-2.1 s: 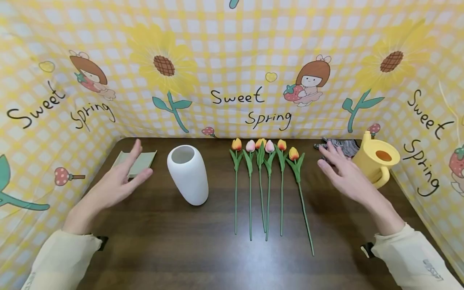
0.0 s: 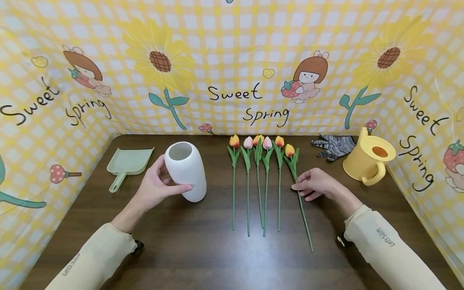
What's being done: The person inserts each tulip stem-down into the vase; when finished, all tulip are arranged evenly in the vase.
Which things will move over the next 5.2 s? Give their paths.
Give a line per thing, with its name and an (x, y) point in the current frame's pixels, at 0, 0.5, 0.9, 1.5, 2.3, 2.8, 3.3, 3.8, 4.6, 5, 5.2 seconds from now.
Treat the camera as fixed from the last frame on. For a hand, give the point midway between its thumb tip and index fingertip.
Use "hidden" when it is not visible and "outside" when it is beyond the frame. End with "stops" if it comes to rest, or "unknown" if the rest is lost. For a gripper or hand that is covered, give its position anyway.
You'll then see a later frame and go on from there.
yellow-orange tulip: (297, 183) (297, 183) (299, 183) (300, 180) (306, 165) (300, 159) (289, 155) (283, 138) (266, 134) (257, 135) (251, 134)
right hand: (285, 185) (287, 184) (287, 183) (289, 180) (294, 166) (288, 159) (277, 153) (272, 137) (254, 132) (243, 135) (236, 135)

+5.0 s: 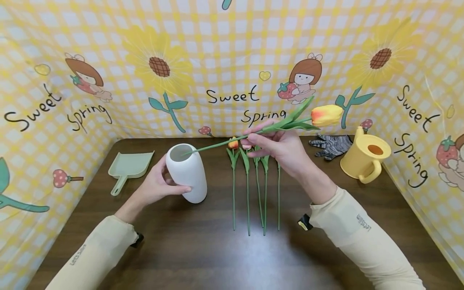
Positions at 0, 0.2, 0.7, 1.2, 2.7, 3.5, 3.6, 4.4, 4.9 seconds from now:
yellow-orange tulip: (254, 135) (248, 134) (221, 129) (203, 120) (170, 133) (172, 139) (172, 145) (172, 151) (172, 151)
right hand: (240, 136) (234, 136) (206, 135) (193, 127) (169, 140) (169, 143) (168, 143) (173, 140) (211, 141)

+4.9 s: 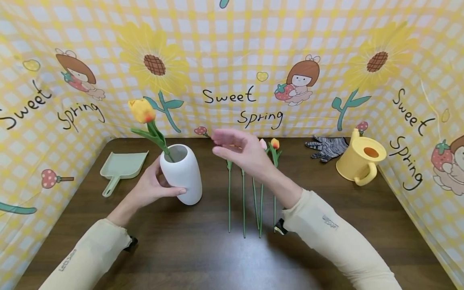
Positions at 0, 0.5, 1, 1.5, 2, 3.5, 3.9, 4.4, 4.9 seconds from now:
yellow-red tulip: (276, 167) (276, 167) (276, 167) (276, 167) (274, 173) (276, 172) (278, 171) (280, 169) (285, 161)
right hand: (207, 142) (254, 152) (270, 164) (270, 173) (266, 176) (267, 177) (267, 177) (270, 174) (273, 165)

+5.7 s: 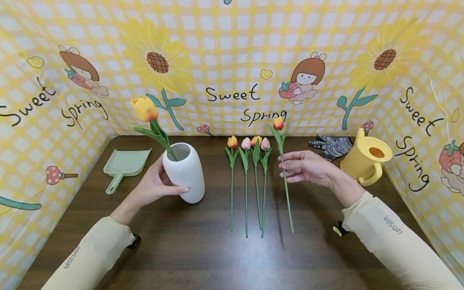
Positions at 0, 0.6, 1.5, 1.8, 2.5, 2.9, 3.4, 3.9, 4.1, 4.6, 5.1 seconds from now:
yellow-red tulip: (283, 161) (285, 153) (288, 129) (282, 122) (250, 114) (232, 115) (207, 118) (196, 116) (192, 117) (185, 126) (181, 129)
right hand: (272, 162) (275, 154) (280, 131) (273, 122) (240, 115) (219, 119) (195, 122) (185, 123) (181, 125) (175, 134) (173, 137)

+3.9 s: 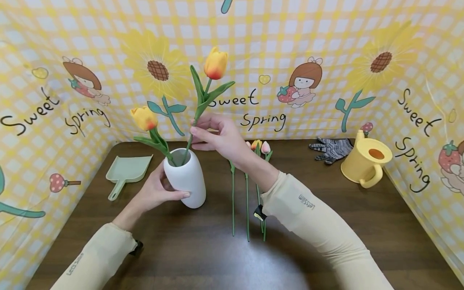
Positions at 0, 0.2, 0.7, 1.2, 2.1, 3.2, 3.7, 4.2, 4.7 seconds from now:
yellow-red tulip: (196, 122) (192, 122) (185, 131) (181, 134) (179, 146) (183, 150) stops
pink tulip: (266, 160) (266, 160) (266, 160) (266, 160) (266, 160) (266, 160) (266, 160) (266, 160) (265, 181)
right hand: (184, 129) (181, 130) (175, 139) (173, 143) (172, 139) (220, 144) (254, 165) (260, 173) (256, 180)

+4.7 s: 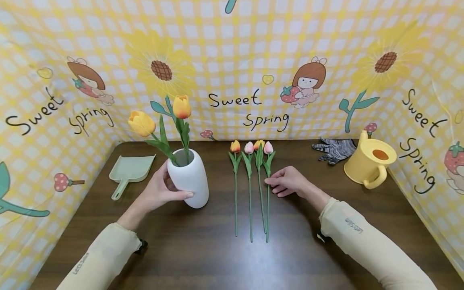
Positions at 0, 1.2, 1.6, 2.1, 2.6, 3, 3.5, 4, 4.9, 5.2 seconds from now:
pink tulip: (269, 182) (271, 181) (272, 182) (277, 184) (280, 186) (281, 185) (281, 175) (282, 166) (279, 156) (273, 153)
right hand: (259, 180) (260, 182) (262, 183) (267, 184) (271, 185) (271, 183) (270, 174) (272, 165) (270, 154) (267, 150)

